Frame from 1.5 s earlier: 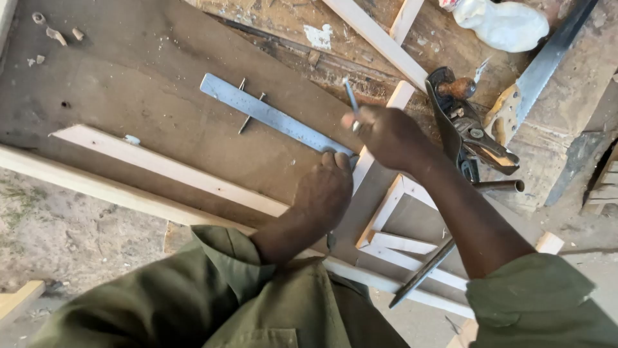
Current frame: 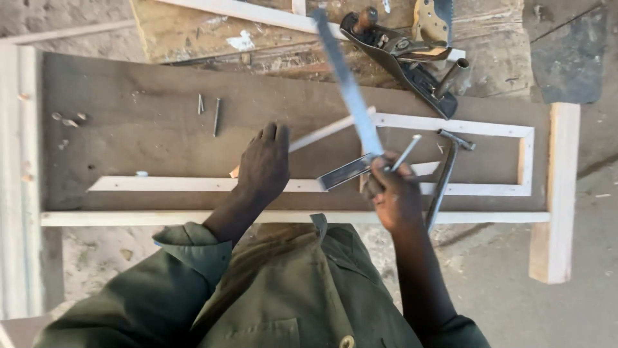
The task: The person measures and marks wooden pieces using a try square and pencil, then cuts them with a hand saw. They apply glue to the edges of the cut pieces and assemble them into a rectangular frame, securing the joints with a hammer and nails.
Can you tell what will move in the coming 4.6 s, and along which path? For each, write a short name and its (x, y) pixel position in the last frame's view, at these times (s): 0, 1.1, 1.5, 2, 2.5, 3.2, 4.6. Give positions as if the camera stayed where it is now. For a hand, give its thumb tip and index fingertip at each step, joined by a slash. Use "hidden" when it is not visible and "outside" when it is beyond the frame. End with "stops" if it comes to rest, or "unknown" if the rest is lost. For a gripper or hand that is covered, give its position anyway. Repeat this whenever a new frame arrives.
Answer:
metal try square: (355, 108) (277, 110) (278, 111) (279, 104) (272, 94) stops
pencil: (404, 156) (347, 149) (323, 153) (324, 142) (318, 136) (316, 131) (323, 135)
short wooden strip with one mitred end: (307, 140) (306, 139) (305, 139) (303, 129) (299, 120) (293, 107) (296, 120)
left hand: (275, 158)/(284, 138) (289, 165)/(294, 151) (288, 166)/(294, 151) (287, 153)/(284, 143) (286, 154)/(284, 140) (278, 132)/(281, 119) (286, 151)/(281, 138)
right hand: (375, 161)/(378, 160) (337, 142)/(330, 148) (321, 147)/(308, 143) (306, 152)/(306, 150) (296, 140)/(300, 149) (299, 134)/(299, 140) (306, 138)/(304, 137)

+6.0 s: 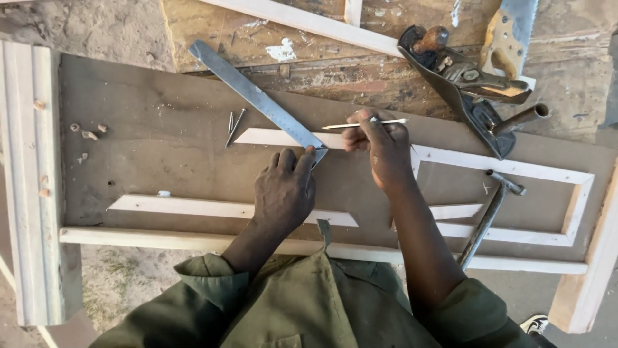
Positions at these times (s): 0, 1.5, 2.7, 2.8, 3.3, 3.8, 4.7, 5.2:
metal try square: (275, 113) (272, 110) (341, 148) (365, 177) (372, 175) stops
pencil: (364, 124) (357, 136) (346, 181) stops
short wooden strip with one mitred end: (319, 140) (320, 140) (321, 152) (321, 152) (334, 153) (330, 170) (226, 198) (178, 105)
hand saw with wooden handle: (515, 19) (515, 19) (515, 19) (515, 19) (515, 19) outside outside (602, 34)
left hand: (307, 174)/(311, 158) (309, 171)/(314, 153) (333, 238)/(346, 227) (338, 245)/(352, 238) (304, 157)/(312, 132) (308, 189)/(310, 164) (198, 212)/(205, 193) (128, 99)/(151, 81)
right hand: (362, 113)/(350, 121) (339, 134)/(342, 141) (426, 210)/(418, 199) (499, 197)/(482, 191) (536, 64)/(531, 58) (496, 57)/(525, 33) (590, 46)/outside (585, 172)/(581, 150)

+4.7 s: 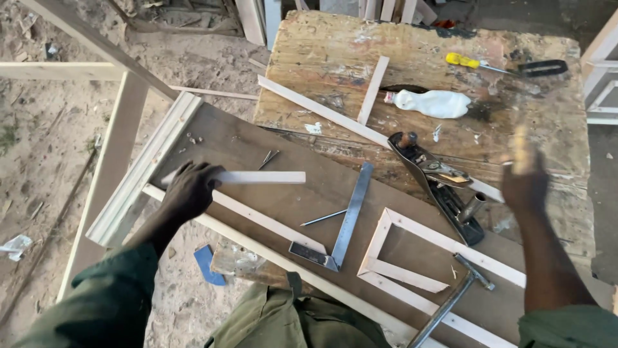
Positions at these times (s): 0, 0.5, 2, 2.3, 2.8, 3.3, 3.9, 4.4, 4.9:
metal try square: (349, 226) (349, 226) (349, 226) (349, 226) (349, 226) (349, 226) (349, 226) (330, 226) (280, 231)
short wooden strip with one mitred end: (234, 177) (236, 132) (233, 122) (233, 122) (234, 124) (234, 123) (225, 116) (186, 142) (128, 121)
hand saw with wooden handle: (521, 121) (464, 129) (176, 110) (168, 114) (167, 115) (163, 112) (298, 126) (272, 126) (272, 126)
left hand: (215, 182)/(224, 174) (214, 122)/(230, 118) (227, 98)/(223, 110) (223, 97)/(221, 106) (224, 98)/(222, 110) (223, 98)/(222, 110) (223, 93)/(217, 102) (176, 155)/(179, 166) (110, 132)/(137, 151)
right hand: (507, 156)/(526, 137) (483, 228)/(485, 214) (220, 158)/(243, 156) (224, 169)/(234, 182) (223, 176)/(228, 188) (220, 176)/(227, 187) (372, 209)/(366, 214) (299, 249)/(310, 260) (248, 258)/(249, 248)

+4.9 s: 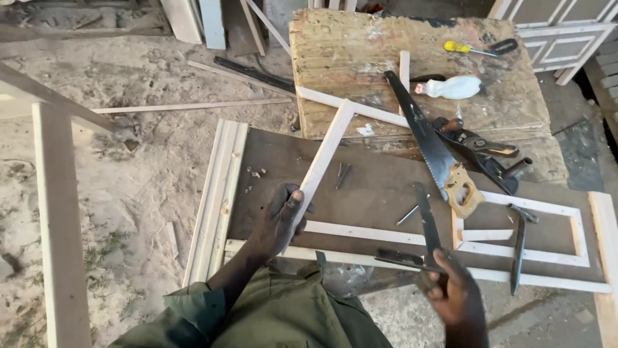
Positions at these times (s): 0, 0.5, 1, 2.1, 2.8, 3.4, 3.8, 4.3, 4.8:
metal try square: (430, 237) (388, 161) (394, 187) (392, 205) (387, 197) (374, 200) (367, 204) (357, 203) (353, 208)
short wooden strip with one mitred end: (314, 176) (365, 158) (379, 172) (388, 181) (389, 181) (378, 186) (371, 179) (370, 185) (371, 186)
left hand: (298, 194)/(308, 206) (310, 209)/(323, 218) (336, 201)/(334, 212) (335, 202)/(347, 214) (332, 198)/(341, 208) (333, 208)/(336, 220) (325, 214)/(321, 230) (324, 213)/(317, 235) (324, 213)/(313, 235)
right hand: (434, 270)/(436, 261) (348, 205)/(352, 211) (358, 203)/(355, 205) (374, 215)/(362, 214) (373, 210)/(362, 208) (369, 219)/(360, 214) (366, 224)/(359, 224) (364, 228)/(354, 225) (361, 233)/(353, 226)

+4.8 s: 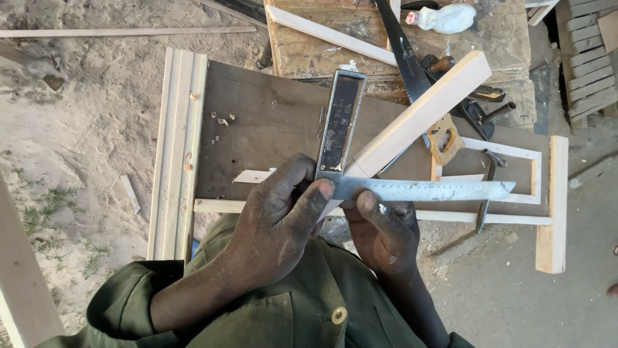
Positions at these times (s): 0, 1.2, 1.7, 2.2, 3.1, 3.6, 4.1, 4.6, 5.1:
metal try square: (396, 189) (398, 195) (396, 204) (392, 208) (381, 186) (354, 176) (344, 190) (351, 192) (355, 196)
pencil: (391, 162) hidden hidden hidden (399, 154) (527, 200) (430, 192) (431, 193) (427, 198)
short wooden strip with one mitred end: (386, 145) (376, 162) (380, 170) (376, 174) (354, 154) (347, 140) (358, 148) (364, 152) (369, 156)
left hand: (327, 182)/(309, 206) (318, 198)/(308, 207) (317, 207)/(306, 217) (315, 210)/(302, 220) (301, 200)/(291, 212) (293, 190)/(282, 204) (300, 197)/(285, 209) (308, 197)/(292, 210) (314, 200)/(295, 211)
right hand: (363, 198)/(355, 190) (366, 205)/(364, 199) (365, 214)/(357, 208) (363, 218)/(356, 210) (410, 167)/(409, 168) (496, 184)/(484, 186) (391, 186)/(367, 197) (386, 187)/(374, 187) (384, 192)/(374, 190)

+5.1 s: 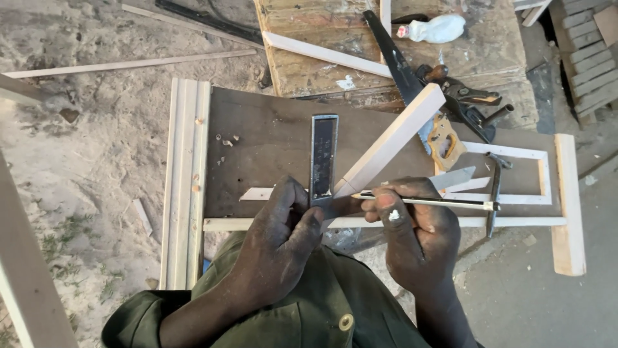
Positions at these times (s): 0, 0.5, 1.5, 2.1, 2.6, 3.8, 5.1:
metal try square: (357, 203) (361, 206) (381, 157) (353, 147) stops
pencil: (427, 201) (425, 200) hidden hidden (344, 160) hidden hidden
short wooden strip with one mitred end: (369, 164) (368, 169) (297, 148) (278, 122) (274, 104) (270, 102) (276, 97)
hand saw with wooden handle: (413, 92) (413, 92) (413, 92) (418, 108) (436, 105) (315, 120) (310, 92)
left hand: (319, 209)/(303, 220) (320, 210)/(304, 222) (293, 180)/(285, 176) (258, 141)/(261, 121) (253, 99)/(268, 92) (266, 88)/(251, 82) (258, 76)/(254, 92)
right hand: (385, 198)/(376, 196) (395, 196)/(379, 201) (386, 157)/(381, 153) (447, 165)/(451, 163) (466, 143)/(468, 148) (360, 172)/(356, 161) (353, 152)/(338, 157)

